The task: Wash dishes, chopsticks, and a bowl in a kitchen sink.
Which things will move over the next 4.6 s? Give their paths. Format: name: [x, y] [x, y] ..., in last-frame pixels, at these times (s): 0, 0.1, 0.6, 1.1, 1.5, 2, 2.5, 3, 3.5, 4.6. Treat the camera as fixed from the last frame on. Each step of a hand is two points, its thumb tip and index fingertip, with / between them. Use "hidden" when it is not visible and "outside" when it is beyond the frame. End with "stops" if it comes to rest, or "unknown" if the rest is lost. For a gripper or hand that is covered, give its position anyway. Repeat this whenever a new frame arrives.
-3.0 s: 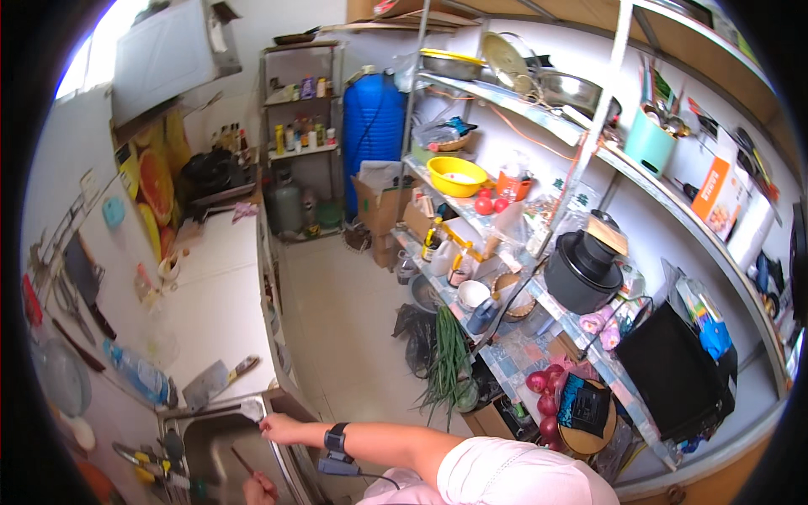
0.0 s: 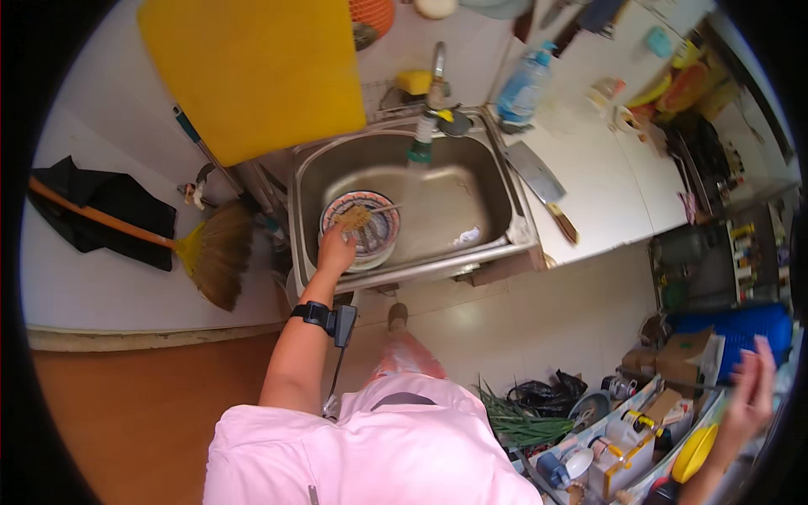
tan dish rag: [353, 218] [357, 223] [370, 227] [402, 233] [449, 243] [467, 250] [471, 243] [487, 237] [500, 232] [494, 240]
blue and orange patterned bowl: [361, 226] [361, 226] [361, 226] [361, 226] [366, 233] [371, 233] [386, 223] [427, 222] [445, 223] [454, 218]
metal fork: hidden [373, 235] [373, 235] [373, 235] [373, 235] [376, 233] [398, 222] [441, 221] [461, 218] [469, 210]
metal spoon: [380, 210] [380, 210] [380, 210] [380, 210] [380, 210] [378, 209] [388, 197] [431, 195] [453, 210] [464, 206]
left hand: [364, 240]/[356, 227] [351, 237]/[346, 226] [364, 234]/[362, 224] [408, 247]/[395, 236] [340, 251]/[320, 251] [350, 250]/[343, 243] [367, 249]/[362, 237] [406, 251]/[396, 232] [436, 254]/[419, 238] [457, 243]/[447, 237]
right hand: [725, 339]/[731, 316] [645, 288]/[647, 269] [468, 245]/[466, 235] [409, 235]/[415, 227] [447, 235]/[450, 229] [467, 242]/[471, 236] [468, 221]/[471, 220] [465, 190]/[452, 179] [482, 209]/[481, 213] [487, 216]/[487, 219]

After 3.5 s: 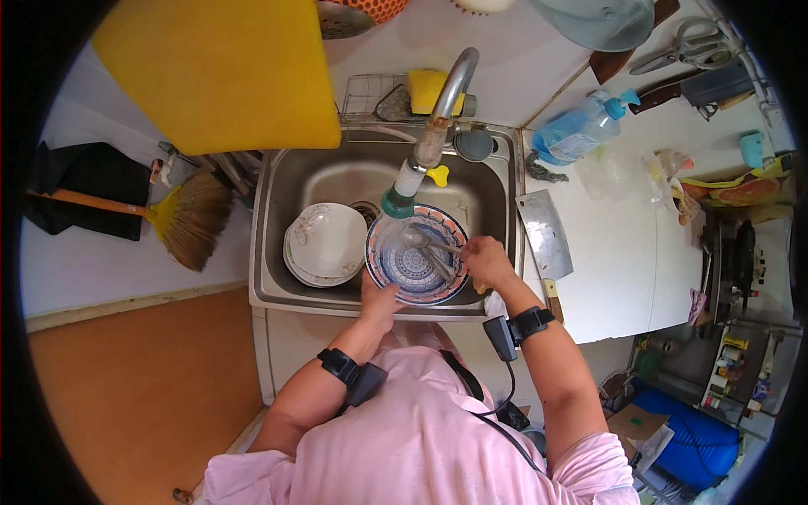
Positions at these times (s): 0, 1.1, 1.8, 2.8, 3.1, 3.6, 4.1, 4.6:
tan dish rag: [478, 283] [473, 278] [474, 288] [404, 233] [404, 240] [404, 232] [414, 225] [399, 246]
blue and orange patterned bowl: [419, 255] [439, 234] [446, 228] stops
metal fork: [436, 261] [455, 238] [428, 244] [389, 254] [393, 253] [394, 246] [398, 245] [396, 253]
metal spoon: [433, 244] [451, 230] stops
left hand: [399, 288]/[387, 262] [434, 263]/[426, 252] [441, 253]/[442, 249] [387, 275]/[390, 265] [388, 272]/[395, 262] [385, 268]/[388, 261] [390, 267]/[391, 259] [376, 249]/[392, 247]
right hand: [466, 251]/[465, 252] [473, 249]/[473, 251] [467, 262]/[465, 264] [404, 233]/[402, 224] [405, 240]/[406, 234] [398, 228]/[401, 223] [402, 220]/[404, 220] [389, 245]/[390, 243]

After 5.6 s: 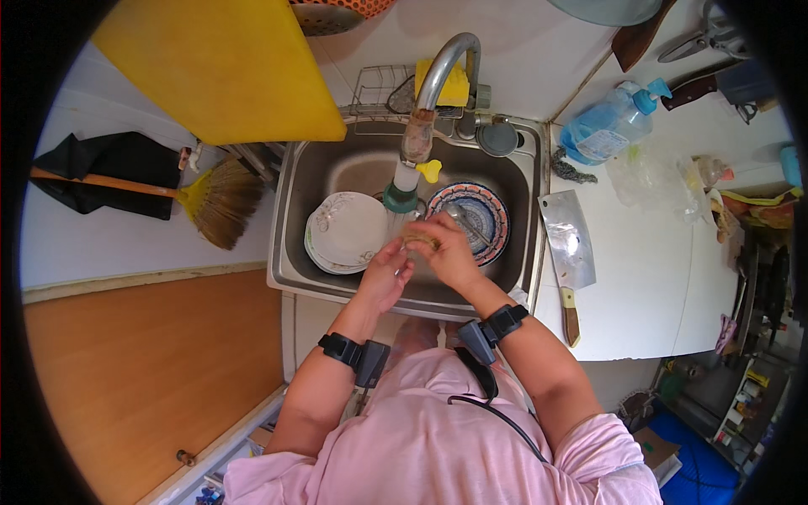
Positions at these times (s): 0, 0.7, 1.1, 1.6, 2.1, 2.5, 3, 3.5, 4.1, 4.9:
tan dish rag: [420, 240] [425, 225] [426, 219] [427, 213] [424, 228] [422, 233] [415, 244] [417, 269] [415, 241] [433, 210]
metal fork: [401, 261] [400, 238] [383, 251] [398, 240] [388, 252] [402, 236] [393, 256] [396, 255] [403, 245] [413, 231]
left hand: [404, 250]/[409, 238] [395, 255]/[400, 239] [378, 266]/[383, 248] [381, 268]/[387, 251] [386, 258]/[393, 244] [400, 251]/[406, 236] [384, 240]/[399, 227] [394, 235]/[407, 226] [406, 250]/[403, 238] [406, 255]/[406, 240]
right hand: [416, 242]/[414, 227] [416, 223]/[412, 216] [398, 241]/[392, 235] [420, 211]/[418, 206] [419, 224]/[419, 213] [417, 229]/[413, 222] [409, 239]/[404, 232] [413, 277]/[405, 270] [414, 243]/[411, 231] [426, 210]/[431, 206]

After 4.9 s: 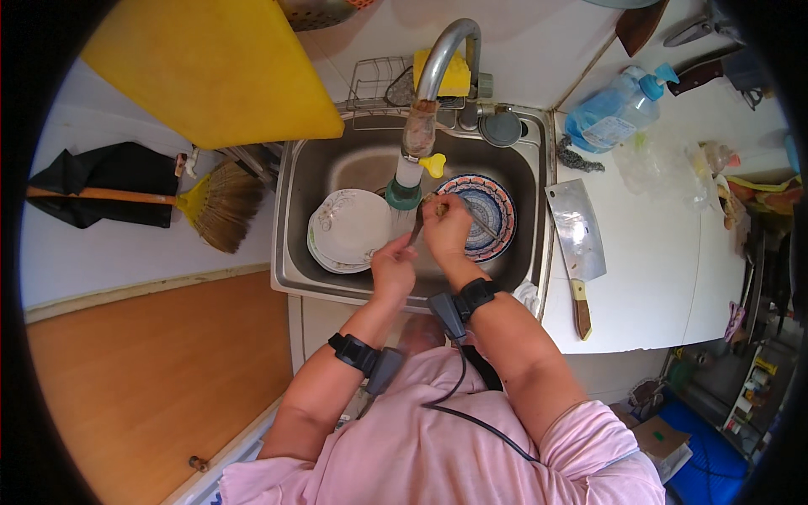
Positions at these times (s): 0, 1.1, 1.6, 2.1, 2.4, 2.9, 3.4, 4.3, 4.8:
tan dish rag: [436, 205] [434, 204] [423, 209] [424, 215] [414, 234] [442, 239] [424, 211] [434, 208] [427, 213]
metal fork: [417, 227] [405, 228] [409, 229] [410, 229] [402, 245] [413, 223] stops
left hand: [410, 252]/[410, 237] [394, 250]/[396, 236] [397, 253]/[401, 239] [404, 242]/[408, 229] [384, 223]/[403, 215] [406, 231]/[408, 224] [405, 250]/[408, 241] stops
right hand: [429, 204]/[434, 201] [437, 200]/[441, 193] [425, 214]/[427, 206] [423, 213]/[423, 205] [413, 230]/[412, 221] [438, 248]/[434, 240] [429, 219]/[430, 215] [440, 213]/[438, 203] [433, 221]/[430, 210]

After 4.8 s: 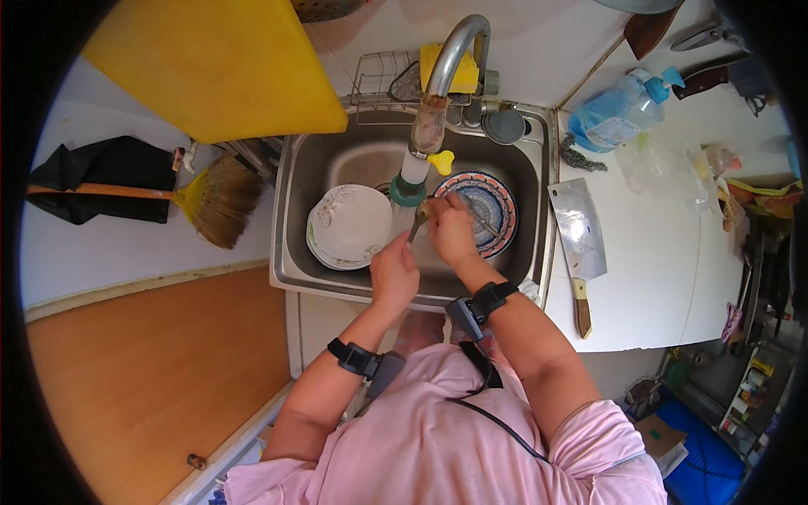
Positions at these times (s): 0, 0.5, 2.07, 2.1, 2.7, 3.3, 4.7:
tan dish rag: [429, 210] [418, 230] [442, 207] [441, 207] [419, 224] [422, 218] [427, 259]
metal fork: [415, 226] [393, 241] [405, 228] [405, 228] [404, 240] [408, 224] hidden
left hand: [407, 246]/[407, 236] [384, 258]/[387, 245] [384, 253]/[389, 240] [382, 252]/[387, 239] [391, 253]/[397, 244] [393, 251]/[400, 231] [404, 229]/[408, 218]
right hand: [435, 217]/[433, 206] [415, 232]/[410, 224] [438, 214]/[433, 209] [440, 215]/[436, 209] [421, 227]/[419, 224] [426, 215]/[425, 207] [424, 262]/[421, 257]

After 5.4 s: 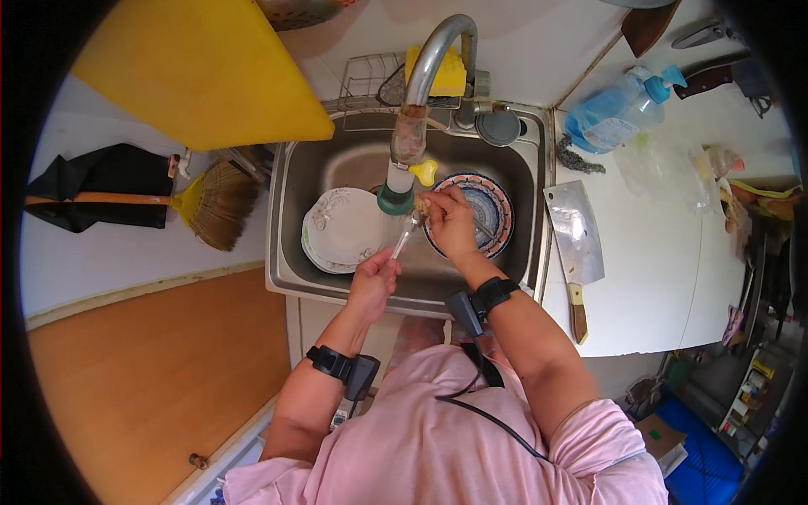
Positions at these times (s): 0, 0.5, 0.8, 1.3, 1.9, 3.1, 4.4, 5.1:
tan dish rag: [425, 205] [424, 212] [422, 205] [419, 217] [420, 215] [435, 223] [461, 261] [463, 268]
left hand: [396, 261]/[403, 248] [382, 257]/[388, 244] [376, 259]/[382, 245] [388, 256]/[395, 245] [386, 252]/[391, 238] [396, 234]/[402, 224] [402, 248]/[401, 235] [413, 260]/[416, 257]
right hand: [430, 210]/[424, 199] [422, 215]/[415, 208] [420, 199]/[414, 198] [415, 216]/[410, 204] [420, 222]/[408, 210] [428, 217]/[427, 208] [461, 261]/[454, 252] [462, 271]/[454, 258]

